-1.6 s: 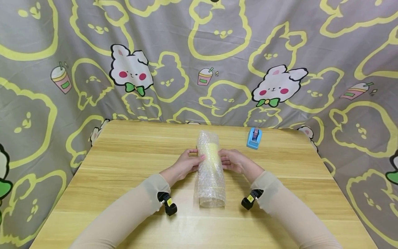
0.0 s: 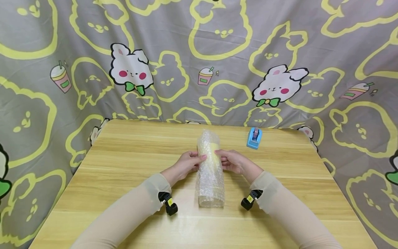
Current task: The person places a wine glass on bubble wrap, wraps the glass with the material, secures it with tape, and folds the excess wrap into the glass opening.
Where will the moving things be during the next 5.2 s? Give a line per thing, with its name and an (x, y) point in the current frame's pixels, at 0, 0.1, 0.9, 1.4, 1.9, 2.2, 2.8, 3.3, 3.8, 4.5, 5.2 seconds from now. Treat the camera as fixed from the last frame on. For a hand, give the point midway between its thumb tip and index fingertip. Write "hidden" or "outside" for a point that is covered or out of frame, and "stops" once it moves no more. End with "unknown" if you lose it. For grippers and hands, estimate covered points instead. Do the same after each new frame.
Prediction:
right hand: (215, 156) (215, 156) (217, 156) (217, 155) (218, 155) (218, 154) (221, 153) (226, 150) (241, 139) (261, 138) (259, 139)

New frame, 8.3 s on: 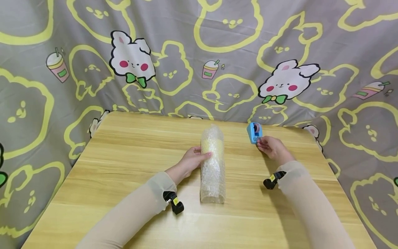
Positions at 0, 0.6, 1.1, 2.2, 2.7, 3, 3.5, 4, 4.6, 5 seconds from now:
piece of clear tape: hidden hidden hidden (260, 144) (254, 142) (248, 142) (238, 141) (225, 142) (216, 142) (213, 142)
right hand: (261, 140) (261, 142) (262, 143) (261, 145) (255, 144) (250, 143) (240, 142) (227, 144) (218, 143) (216, 144)

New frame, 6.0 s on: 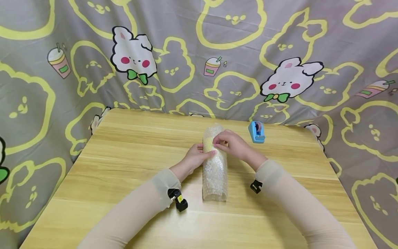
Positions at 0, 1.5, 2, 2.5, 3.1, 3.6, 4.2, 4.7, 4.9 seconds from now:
right hand: (214, 146) (217, 147) (220, 139) (221, 144) (220, 146) stops

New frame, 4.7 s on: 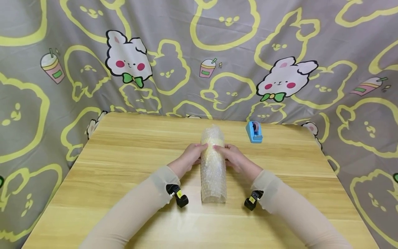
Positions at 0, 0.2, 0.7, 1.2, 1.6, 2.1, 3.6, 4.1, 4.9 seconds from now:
yellow wine glass in bubble wrap: (213, 164) (213, 164) (213, 163) (214, 160) (216, 156) (218, 149) (217, 141) stops
left hand: (209, 147) (209, 146) (208, 147) (208, 144) (207, 139) (208, 131) (213, 130) (215, 126) (215, 126)
right hand: (217, 147) (216, 148) (216, 148) (219, 143) (222, 138) (225, 133) (226, 136) (225, 135) (226, 126)

